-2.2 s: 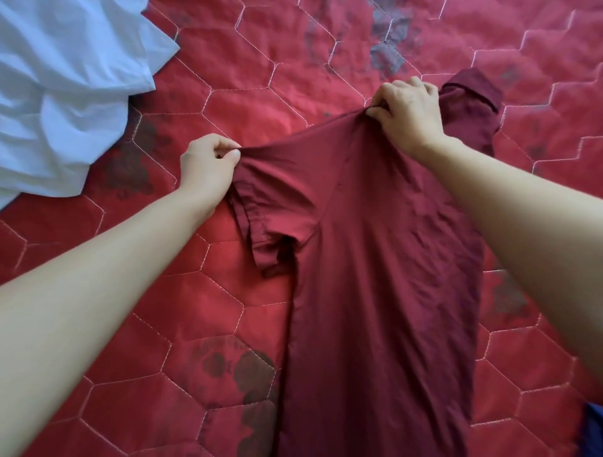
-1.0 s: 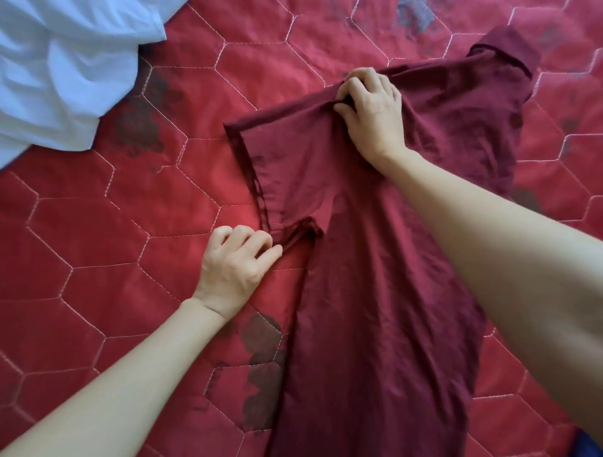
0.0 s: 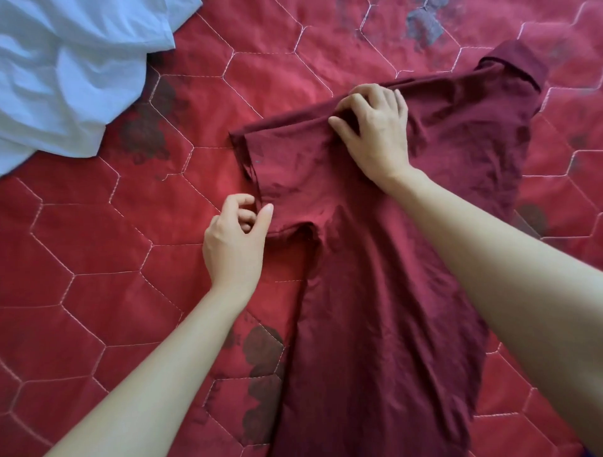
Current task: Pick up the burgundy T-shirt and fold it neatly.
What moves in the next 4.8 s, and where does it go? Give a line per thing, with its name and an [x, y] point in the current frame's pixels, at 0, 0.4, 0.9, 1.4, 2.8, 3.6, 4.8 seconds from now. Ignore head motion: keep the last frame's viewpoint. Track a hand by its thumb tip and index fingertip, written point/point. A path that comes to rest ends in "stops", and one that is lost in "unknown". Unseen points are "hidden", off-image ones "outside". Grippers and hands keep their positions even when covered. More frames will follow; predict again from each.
burgundy T-shirt: [398, 283] [396, 276] [396, 257] [404, 278] [412, 278] [398, 302] [379, 397]
left hand: [271, 204]/[254, 201] [268, 155]/[257, 163] [260, 119]/[238, 105] [269, 117]/[261, 120] [360, 265]/[371, 229] [364, 286]/[375, 244] outside
right hand: [334, 115]/[344, 105] [272, 123]/[279, 112] [264, 158]/[279, 143] [284, 211]/[281, 201] [352, 126]/[346, 97] [437, 215]/[453, 182] outside

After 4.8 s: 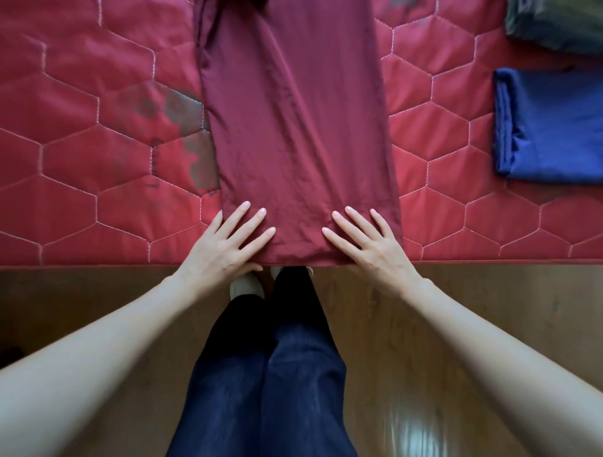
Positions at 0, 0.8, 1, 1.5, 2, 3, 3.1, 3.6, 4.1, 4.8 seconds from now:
burgundy T-shirt: [297, 113] outside outside outside outside [286, 101] [286, 106] [284, 110] [284, 89] [281, 55]
left hand: [256, 265]/[267, 228] [223, 75]/[234, 48] outside outside [206, 1]/outside [249, 185]/[245, 154] [251, 136]/[244, 107] [254, 19]/[227, 2] [218, 8]/outside [275, 116]/[275, 86]
right hand: [353, 252]/[329, 227] [391, 79]/[383, 73] outside outside [341, 25]/outside [328, 182]/[340, 148] [328, 139]/[343, 103] outside outside [285, 90]/[282, 60]

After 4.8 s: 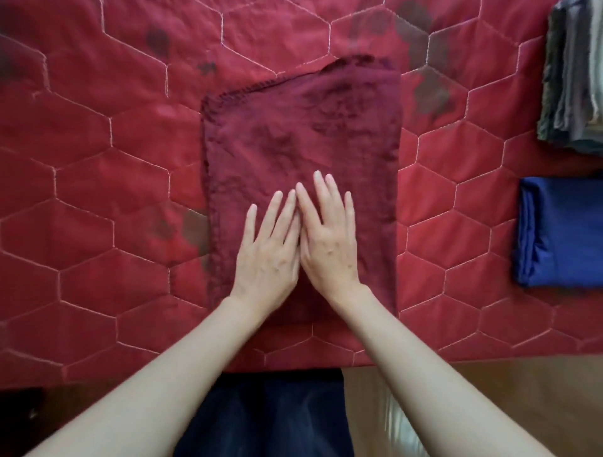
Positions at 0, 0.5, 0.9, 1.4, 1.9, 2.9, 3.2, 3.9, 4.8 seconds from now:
burgundy T-shirt: [301, 179] [303, 201] [303, 211] [306, 197] [303, 202] [304, 126] [300, 115] [296, 124] [295, 124]
left hand: [294, 240]/[295, 205] [267, 259]/[264, 222] [262, 150]/[260, 112] [287, 259]/[290, 221] [238, 304]/[258, 289] [214, 71]/[223, 48] [289, 127]/[289, 89] [286, 110]/[285, 70] [240, 112]/[210, 75]
right hand: [305, 217]/[303, 186] [342, 243]/[351, 212] [359, 140]/[365, 105] [334, 274]/[334, 239] [384, 303]/[365, 287] [379, 52]/[378, 50] [313, 94]/[310, 57] [299, 94]/[303, 59] [353, 112]/[382, 72]

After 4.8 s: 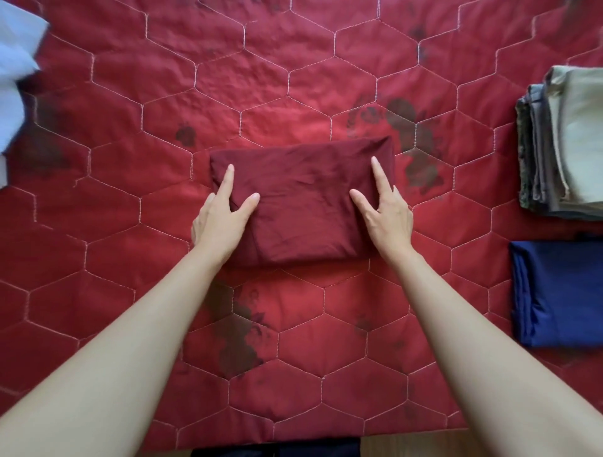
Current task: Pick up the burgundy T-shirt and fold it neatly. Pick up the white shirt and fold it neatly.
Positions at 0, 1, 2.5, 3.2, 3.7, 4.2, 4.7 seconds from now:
burgundy T-shirt: [303, 203] [458, 271] outside [591, 284] stops
left hand: [255, 192]/[229, 161] [408, 240]/[394, 207] [585, 301]/[576, 272] [526, 279]/[510, 252] [457, 380]/[439, 352] [204, 367]/[183, 339] outside
right hand: [353, 189]/[377, 156] [513, 267]/[549, 238] outside outside [526, 351]/[517, 330] [287, 329]/[280, 299] [12, 208]/outside

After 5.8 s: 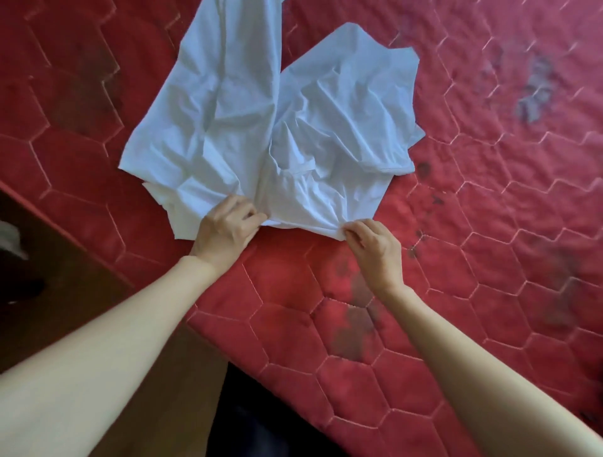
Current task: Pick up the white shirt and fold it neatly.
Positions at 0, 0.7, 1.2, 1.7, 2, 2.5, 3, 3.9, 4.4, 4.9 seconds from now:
white shirt: [278, 137] [346, 296] [347, 318] [362, 299] [431, 269] outside [480, 286] [421, 212] [425, 259] [445, 301]
left hand: [254, 215]/[258, 218] [376, 410]/[373, 381] [419, 297]/[419, 256] [420, 232]/[412, 229] [524, 146]/[510, 144] [592, 260]/[575, 226] [402, 368]/[399, 309] [403, 164]/[402, 157] [355, 241]/[352, 249] [416, 281]/[440, 258]
right hand: [349, 232]/[348, 232] [433, 408]/[440, 385] [428, 312]/[456, 284] [449, 296]/[461, 305] [589, 224]/[601, 243] outside [457, 407]/[515, 356] [447, 168]/[459, 178] [472, 306]/[463, 302] [488, 353]/[484, 338]

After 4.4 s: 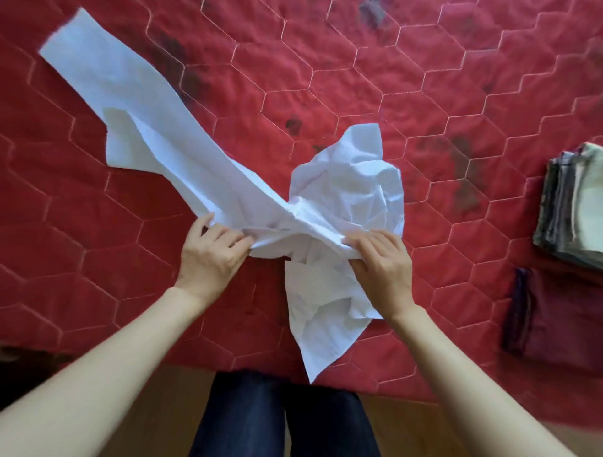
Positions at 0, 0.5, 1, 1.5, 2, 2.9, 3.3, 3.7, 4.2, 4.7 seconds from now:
white shirt: [301, 221] [327, 252] [474, 214] hidden hidden hidden hidden hidden hidden hidden
left hand: [241, 232]/[242, 240] [303, 244]/[311, 216] outside unknown
right hand: [360, 241]/[350, 242] [383, 275]/[374, 265] outside unknown

